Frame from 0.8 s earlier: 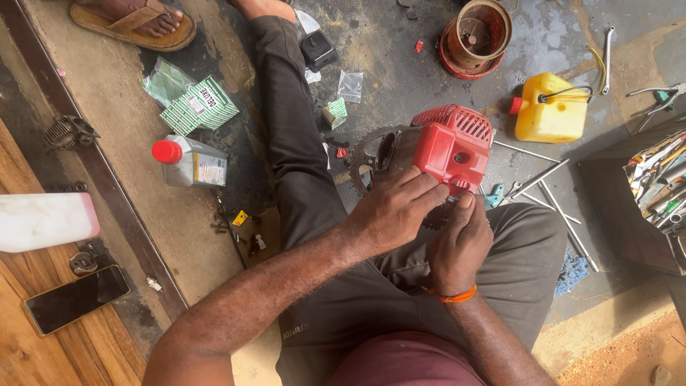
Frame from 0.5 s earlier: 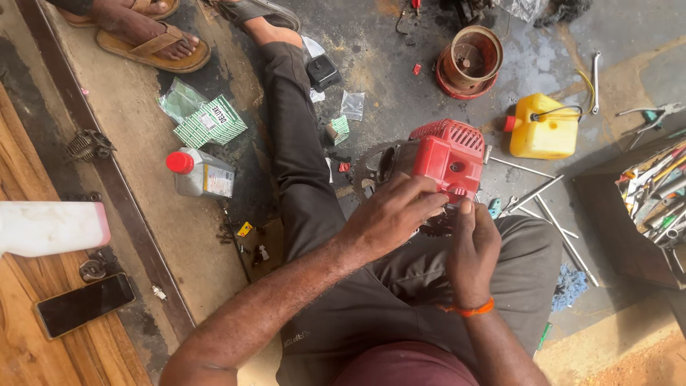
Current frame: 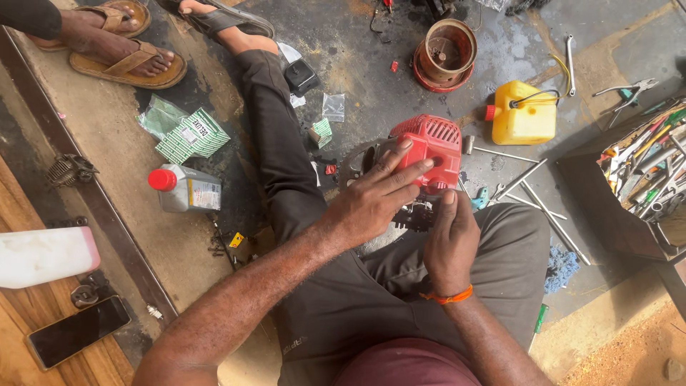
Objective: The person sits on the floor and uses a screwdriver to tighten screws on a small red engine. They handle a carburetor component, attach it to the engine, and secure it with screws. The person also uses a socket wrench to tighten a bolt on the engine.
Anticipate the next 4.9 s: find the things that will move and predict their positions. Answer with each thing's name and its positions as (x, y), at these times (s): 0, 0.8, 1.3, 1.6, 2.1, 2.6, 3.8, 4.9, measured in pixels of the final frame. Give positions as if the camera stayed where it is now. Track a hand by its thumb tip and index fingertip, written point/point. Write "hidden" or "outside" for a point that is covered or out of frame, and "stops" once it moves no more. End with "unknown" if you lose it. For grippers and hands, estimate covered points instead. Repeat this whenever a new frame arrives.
small engine with red cover: (420, 167) (415, 165) (426, 168) (422, 168) (422, 175) (422, 175) (422, 164) (418, 150)
left hand: (401, 194)/(415, 193) (403, 193)/(413, 192) (409, 208)/(415, 190) (400, 207)/(409, 192) (407, 218)/(413, 207) (400, 222)/(411, 212) (406, 217)/(415, 209) (394, 150)/(376, 139)
right hand: (452, 194)/(436, 195) (438, 190)/(432, 192) (429, 224)/(440, 197) (424, 225)/(432, 202) (451, 214)/(453, 210) (431, 233)/(425, 219) (427, 240)/(441, 207) (451, 153)/(448, 119)

